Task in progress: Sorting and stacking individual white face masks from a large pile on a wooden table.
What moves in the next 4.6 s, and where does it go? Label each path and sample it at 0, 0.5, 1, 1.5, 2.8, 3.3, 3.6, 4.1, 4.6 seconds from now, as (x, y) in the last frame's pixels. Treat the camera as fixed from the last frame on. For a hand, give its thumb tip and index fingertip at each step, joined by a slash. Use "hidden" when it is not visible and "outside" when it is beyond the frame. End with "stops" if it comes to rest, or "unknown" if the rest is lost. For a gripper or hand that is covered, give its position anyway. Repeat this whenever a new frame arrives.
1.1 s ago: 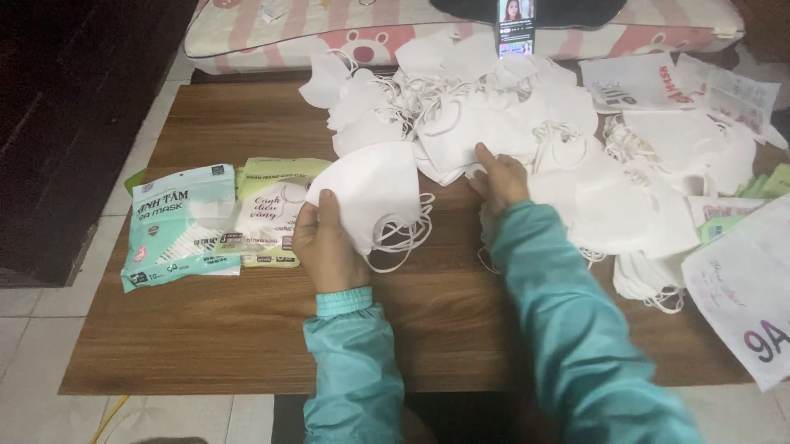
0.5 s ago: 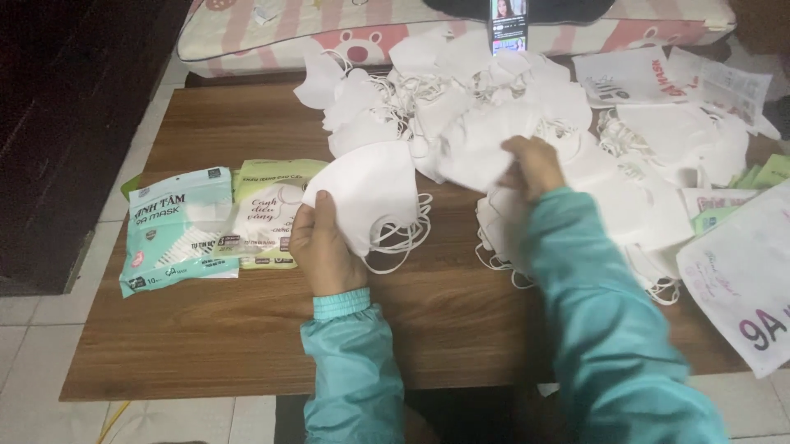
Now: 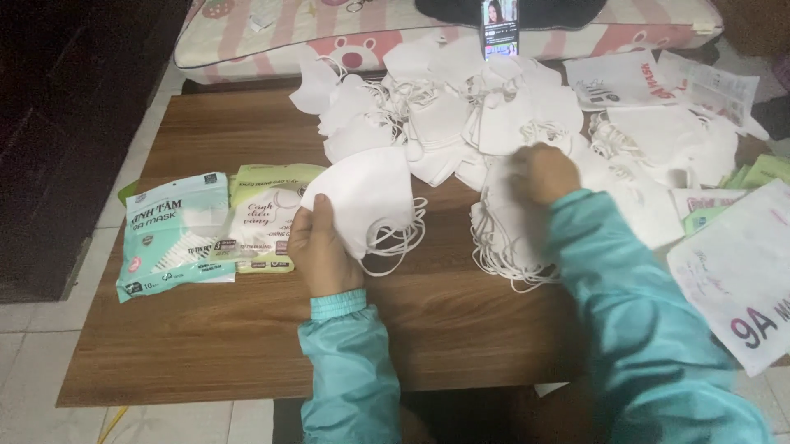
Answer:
stack of folded white masks: (364, 197) (356, 191) (355, 190) (388, 201) (437, 228) (445, 228) (443, 229) stops
white folded face mask: (516, 187) (551, 196) (551, 196) hidden hidden hidden hidden hidden hidden
white folded face mask: (438, 127) (438, 127) (426, 107) (545, 171) (546, 182) (546, 182) (546, 182) (547, 178) (557, 187)
left hand: (320, 193)/(320, 192) (307, 189)/(311, 189) (305, 187)/(309, 189) (340, 200)/(343, 195) (398, 204)/(401, 202) (404, 203)/(409, 201) (406, 205)/(410, 205) stops
right hand: (517, 181)/(514, 158) (438, 185)/(426, 131) (450, 133)/(440, 102) (590, 168)/(586, 135) (544, 207)/(602, 173) (565, 233)/(594, 188) (599, 203)/(603, 189) (580, 211)/(592, 203) (586, 210)/(603, 186)

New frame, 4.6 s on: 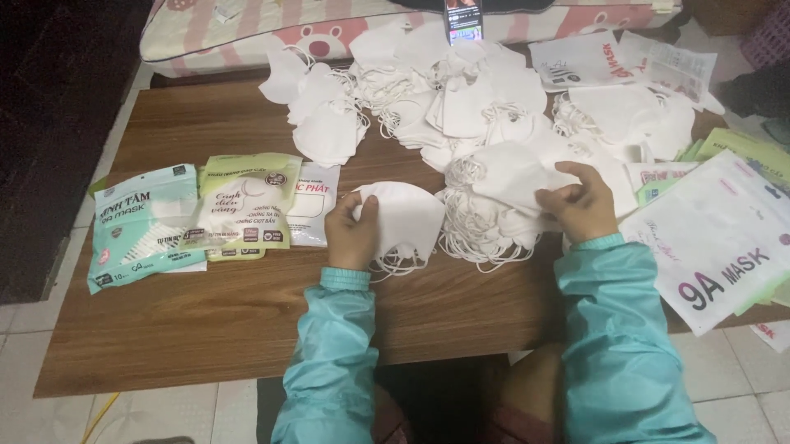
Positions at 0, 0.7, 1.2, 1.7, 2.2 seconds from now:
stack of folded white masks: (402, 220) (405, 221) (419, 227) (430, 255) (424, 234)
white folded face mask: (516, 173) (506, 168) (469, 265) (443, 269) (426, 232)
left hand: (367, 198)/(374, 198) (373, 200)/(378, 197) (401, 205)/(400, 201) (434, 226)/(435, 223) (415, 213)/(391, 162)
right hand: (543, 194)/(559, 170) (521, 191)/(520, 187) (472, 221)/(464, 200) (445, 222)/(445, 204) (433, 234)/(441, 204)

